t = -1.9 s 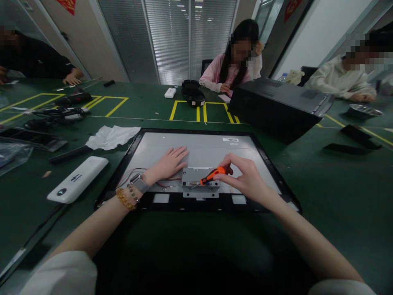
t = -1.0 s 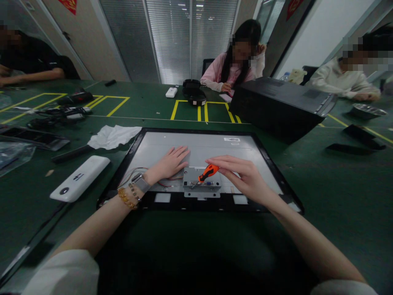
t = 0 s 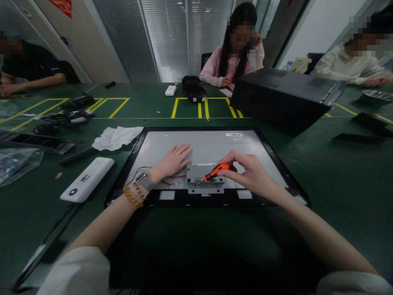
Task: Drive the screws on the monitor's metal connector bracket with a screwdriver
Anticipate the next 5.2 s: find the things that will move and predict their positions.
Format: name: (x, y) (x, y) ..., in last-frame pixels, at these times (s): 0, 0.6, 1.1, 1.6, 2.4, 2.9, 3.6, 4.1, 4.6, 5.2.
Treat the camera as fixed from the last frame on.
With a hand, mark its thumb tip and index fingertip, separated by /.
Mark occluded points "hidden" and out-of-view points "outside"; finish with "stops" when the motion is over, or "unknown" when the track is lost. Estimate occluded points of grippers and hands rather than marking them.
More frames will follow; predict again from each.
right hand: (217, 173)/(220, 169) (223, 169)/(208, 159) (218, 176)/(212, 169) (219, 177)/(212, 168) (222, 169)/(207, 160) (220, 173)/(210, 167) (221, 168)/(210, 162) (220, 170)/(214, 170) (220, 169)/(211, 166) (222, 162)/(211, 155)

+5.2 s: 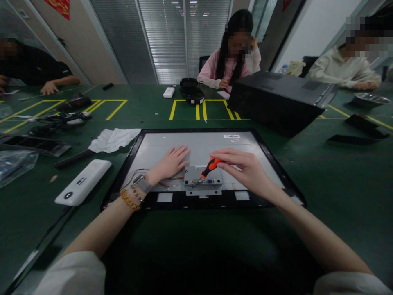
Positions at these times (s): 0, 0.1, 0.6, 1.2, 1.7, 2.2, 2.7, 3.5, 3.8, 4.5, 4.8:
right hand: (219, 164)/(208, 157) (220, 166)/(208, 161) (216, 176)/(206, 167) (218, 177)/(204, 172) (222, 172)/(206, 171) (222, 172)/(206, 169) (219, 173)/(207, 165) (222, 170)/(205, 163) (219, 172)/(206, 167) (219, 173)/(203, 164) (218, 177)/(205, 168)

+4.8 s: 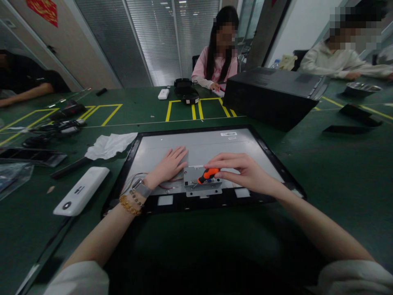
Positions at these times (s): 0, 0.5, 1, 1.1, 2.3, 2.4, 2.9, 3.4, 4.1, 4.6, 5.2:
right hand: (216, 177)/(202, 168) (217, 175)/(203, 168) (218, 170)/(202, 165) (218, 171)/(202, 165) (218, 173)/(201, 168) (217, 174)/(202, 169) (217, 170)/(200, 166) (217, 169)/(204, 166) (218, 169)/(205, 162) (216, 166)/(206, 163) (217, 164)/(207, 159)

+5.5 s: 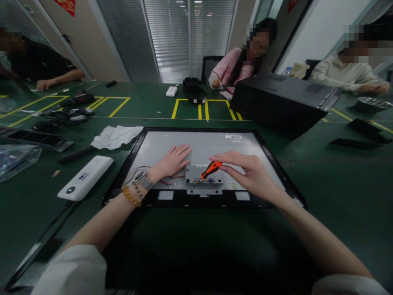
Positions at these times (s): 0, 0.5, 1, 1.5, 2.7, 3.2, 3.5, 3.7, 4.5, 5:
orange and black screwdriver: (208, 171) (208, 172) (209, 175) (210, 172) (209, 179) (209, 177) (211, 175) (216, 169) (225, 169) (227, 172)
right hand: (222, 168)/(209, 160) (221, 168)/(209, 162) (219, 173)/(207, 165) (219, 170)/(208, 160) (221, 182)/(204, 176) (214, 182)/(208, 174) (213, 178)/(207, 172) (218, 171)/(213, 168) (223, 162)/(223, 163) (229, 168)/(225, 170)

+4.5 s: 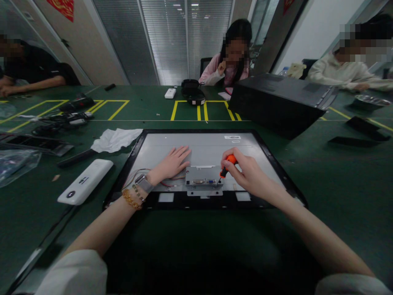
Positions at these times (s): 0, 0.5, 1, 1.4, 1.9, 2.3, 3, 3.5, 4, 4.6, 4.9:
right hand: (223, 163)/(222, 164) (228, 169)/(225, 171) (231, 170)/(225, 168) (228, 169)/(224, 168) (221, 173)/(228, 174) (229, 181)/(228, 177) (225, 171)/(228, 172) (228, 166)/(226, 167) (233, 169)/(231, 170) (232, 175)/(227, 171) (226, 171)/(225, 169)

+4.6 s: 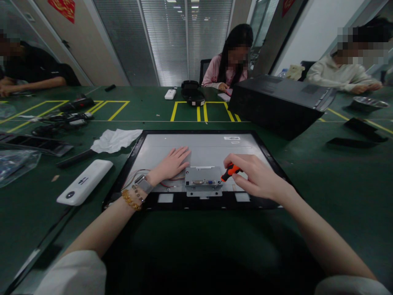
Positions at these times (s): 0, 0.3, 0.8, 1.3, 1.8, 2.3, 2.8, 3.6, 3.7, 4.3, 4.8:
right hand: (231, 175)/(226, 172) (225, 171)/(225, 170) (223, 172)/(226, 173) (222, 172)/(224, 172) (223, 174)/(225, 170) (227, 169)/(227, 164) (226, 167)/(227, 169) (223, 173)/(227, 171) (222, 171)/(228, 172) (224, 174)/(230, 169) (226, 172)/(228, 170)

